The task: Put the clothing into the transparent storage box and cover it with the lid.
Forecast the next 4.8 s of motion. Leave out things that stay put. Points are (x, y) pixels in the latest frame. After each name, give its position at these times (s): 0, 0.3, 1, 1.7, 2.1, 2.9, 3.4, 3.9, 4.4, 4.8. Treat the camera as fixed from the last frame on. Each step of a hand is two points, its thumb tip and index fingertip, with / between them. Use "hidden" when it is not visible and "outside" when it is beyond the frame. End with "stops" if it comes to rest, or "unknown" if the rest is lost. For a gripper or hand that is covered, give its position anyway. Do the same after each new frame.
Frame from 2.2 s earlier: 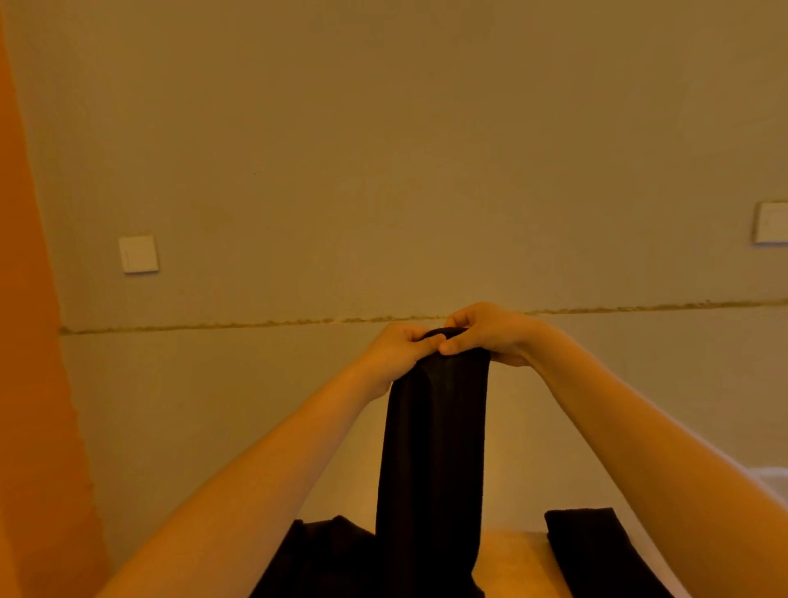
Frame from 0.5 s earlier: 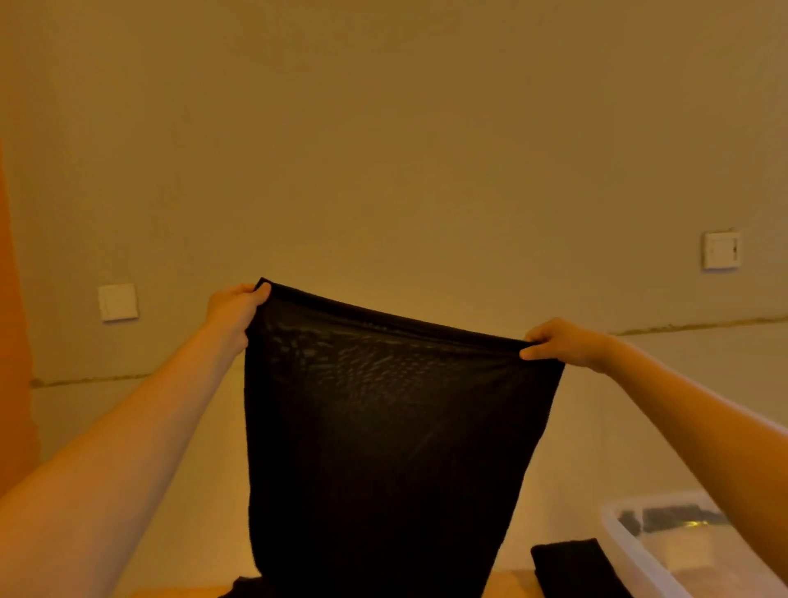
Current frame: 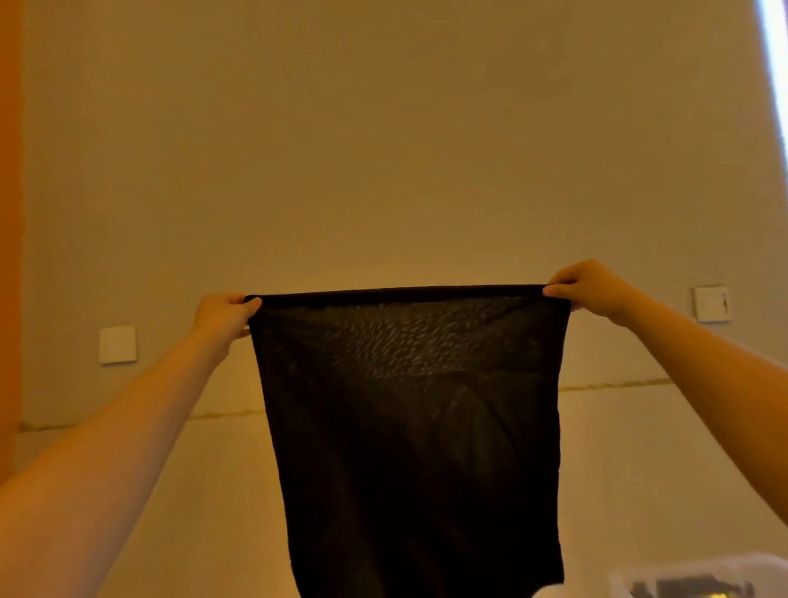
black garment with a small white label print: (416, 444) (410, 443) (405, 431) (394, 417) (383, 414) outside outside outside outside outside
left hand: (260, 301)/(267, 305) (248, 292)/(251, 293) (213, 262)/(223, 262) (270, 302)/(274, 301) (209, 326)/(224, 323) outside outside outside outside outside
right hand: (544, 292)/(541, 297) (552, 273)/(546, 277) (577, 245)/(568, 248) (509, 291)/(505, 294) (536, 294)/(529, 300) outside outside (545, 560)/(536, 567) outside outside

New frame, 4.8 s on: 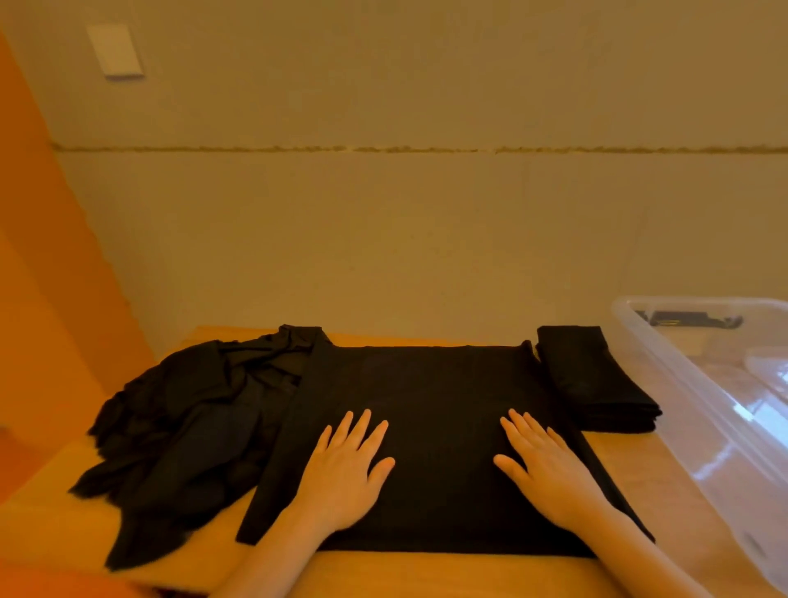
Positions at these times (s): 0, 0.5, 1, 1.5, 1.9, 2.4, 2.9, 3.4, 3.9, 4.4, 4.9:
black garment with a small white label print: (435, 438) (442, 472) (395, 449) (424, 444) (422, 442) (427, 447) (432, 466) (432, 506) (435, 503) (433, 358) (420, 315)
left hand: (395, 458)/(387, 411) (391, 404)/(383, 370) (330, 376)/(330, 355) (358, 372)/(347, 350) (369, 412)/(362, 380) (402, 483)/(399, 436) (319, 522)/(318, 469) outside/(286, 496) (220, 539)/(242, 541) (193, 192)/(206, 201) (158, 138)/(174, 147)
right hand: (504, 456)/(499, 406) (478, 409)/(485, 369) (432, 385)/(440, 358) (485, 374)/(498, 352) (474, 416)/(482, 382) (486, 507)/(486, 446) (561, 561)/(560, 472) outside/(597, 528) (646, 571)/(621, 558) (684, 196)/(667, 205) (696, 171)/(686, 165)

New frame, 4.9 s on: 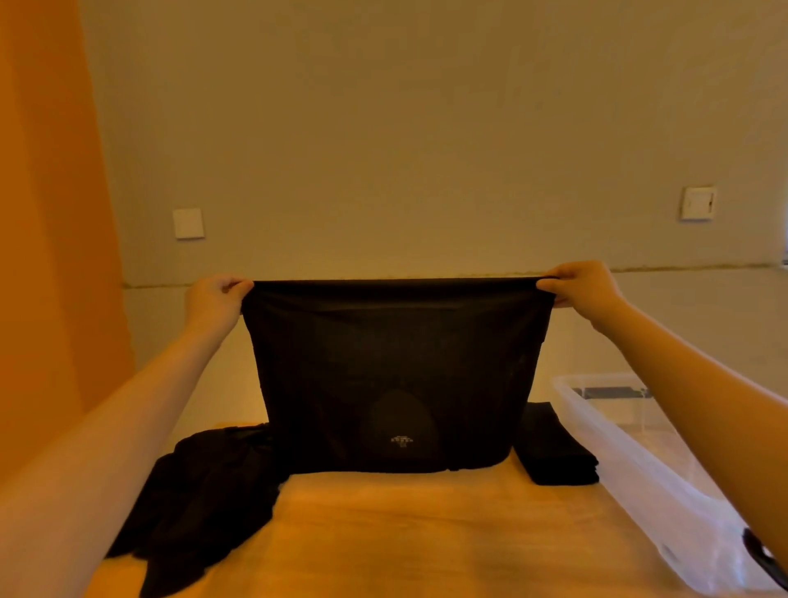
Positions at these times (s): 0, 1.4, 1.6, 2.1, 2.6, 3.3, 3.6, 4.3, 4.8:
black garment with a small white label print: (396, 376) (411, 504) (409, 505) (407, 497) (408, 489) (417, 479) (415, 490) (415, 521) (404, 524)
left hand: (247, 279)/(252, 283) (352, 447)/(342, 428) (355, 457)/(346, 437) (369, 457)/(360, 436) (362, 472)/(354, 444) (353, 526)/(342, 503) (354, 586)/(347, 528) outside/(316, 593) (276, 542)/(277, 567)
right hand: (540, 284)/(538, 281) (445, 447)/(448, 429) (451, 453)/(457, 433) (461, 471)/(471, 447) (464, 487)/(472, 469) (528, 532)/(492, 501) (523, 588)/(496, 530) outside (535, 526)/(546, 548)

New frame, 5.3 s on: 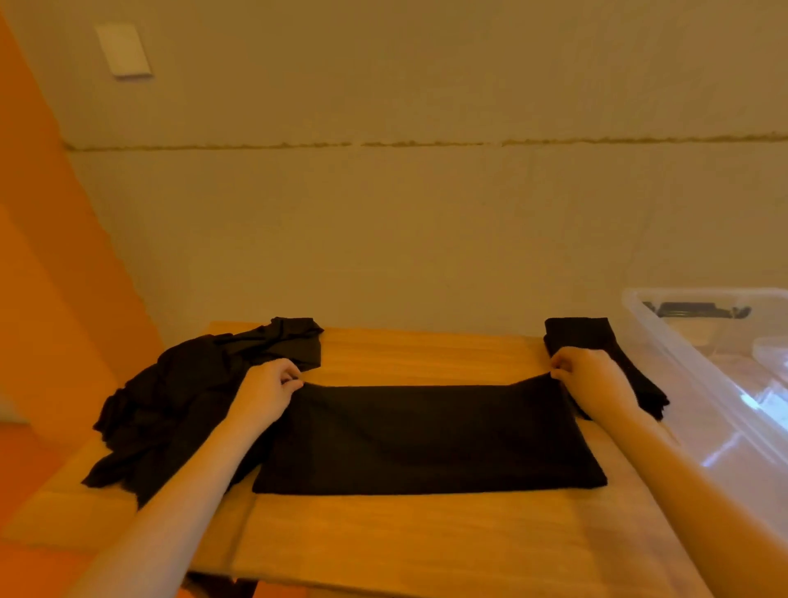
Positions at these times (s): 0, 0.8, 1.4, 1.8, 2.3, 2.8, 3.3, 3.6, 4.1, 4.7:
black garment with a small white label print: (428, 439) (438, 461) (431, 463) (435, 448) (432, 451) (435, 451) (457, 428) (448, 419) (458, 432) (464, 430)
left hand: (301, 379)/(302, 374) (345, 436)/(338, 394) (297, 416)/(294, 392) (303, 379)/(299, 358) (381, 440)/(373, 397) (397, 439)/(382, 401) (427, 412)/(415, 376) (419, 402)/(381, 372) (427, 377)/(397, 345) (457, 420)/(433, 379)
right hand: (556, 370)/(553, 361) (543, 429)/(544, 396) (558, 414)/(563, 414) (577, 393)/(578, 395) (484, 432)/(483, 395) (466, 452)/(464, 406) (526, 481)/(519, 427) (478, 427)/(466, 392) (497, 439)/(500, 390) (551, 459)/(542, 411)

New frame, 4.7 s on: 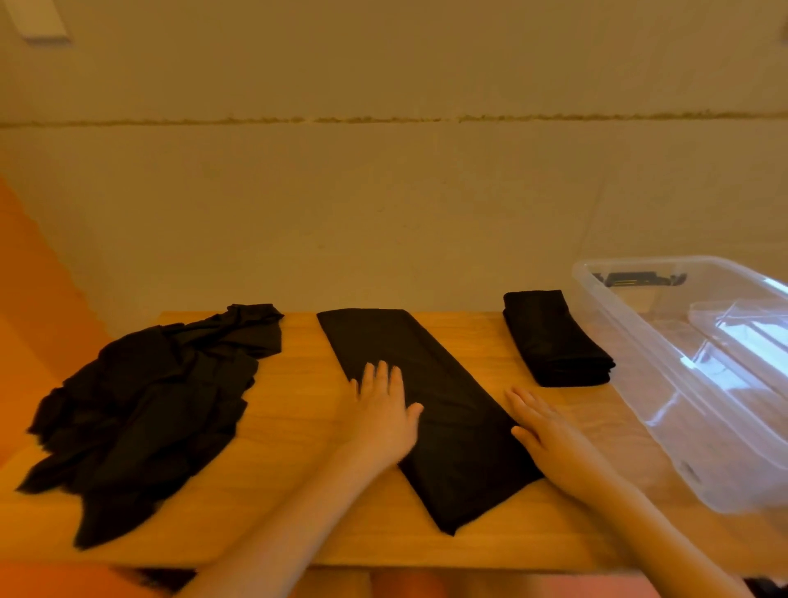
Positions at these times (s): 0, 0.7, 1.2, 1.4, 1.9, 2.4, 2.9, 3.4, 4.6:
black garment with a small white label print: (426, 404) (408, 419) (410, 428) (408, 436) (409, 459) (422, 483) (403, 443) (397, 428) (384, 414)
left hand: (419, 395)/(395, 357) (401, 532)/(411, 508) (407, 543)/(413, 534) (399, 581)/(404, 542) (372, 501)/(391, 503) (362, 400)/(381, 409) (354, 374)/(353, 365) (338, 353)/(341, 352) (368, 380)/(344, 350)
right hand: (508, 425)/(500, 380) (485, 542)/(471, 530) (498, 534)/(469, 476) (491, 586)/(471, 511) (506, 484)/(494, 492) (491, 381)/(472, 371) (422, 370)/(423, 351) (413, 342)/(407, 336) (372, 367)/(380, 337)

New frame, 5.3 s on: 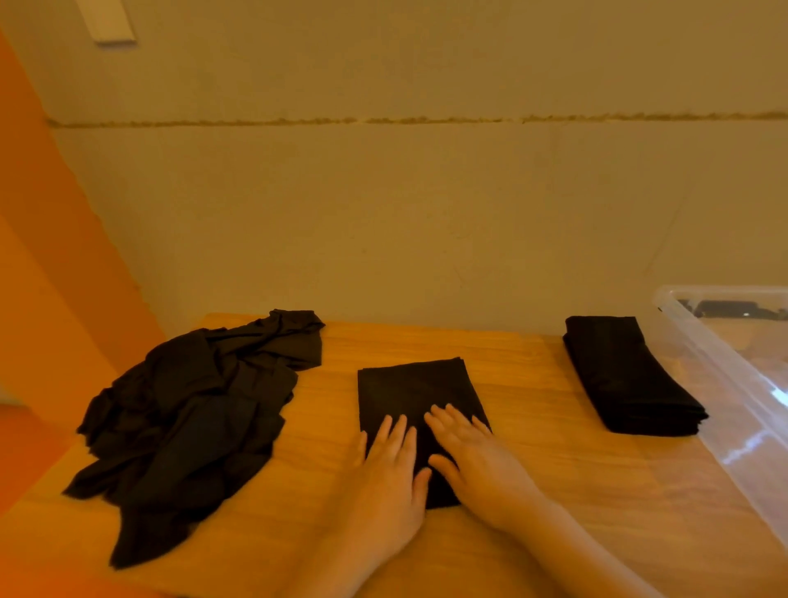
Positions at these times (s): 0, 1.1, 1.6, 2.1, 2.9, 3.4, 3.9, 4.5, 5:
black garment with a small white label print: (421, 425) (425, 412) (421, 409) (423, 411) (430, 407) (434, 406) (442, 380) (520, 369) (626, 351)
left hand: (430, 453)/(416, 404) (377, 402)/(387, 404) (376, 371)/(368, 395) (424, 394)/(424, 369) (388, 373)/(376, 395) (410, 363)/(393, 365) (453, 324)/(458, 324) (517, 298)/(515, 305) (636, 292)/(626, 303)
right hand: (422, 440)/(426, 396) (490, 416)/(479, 413) (471, 376)/(472, 372) (418, 390)/(420, 371) (463, 411)/(467, 367) (468, 412)/(470, 369) (451, 365)/(462, 315) (573, 390)/(558, 385) (678, 384)/(674, 386)

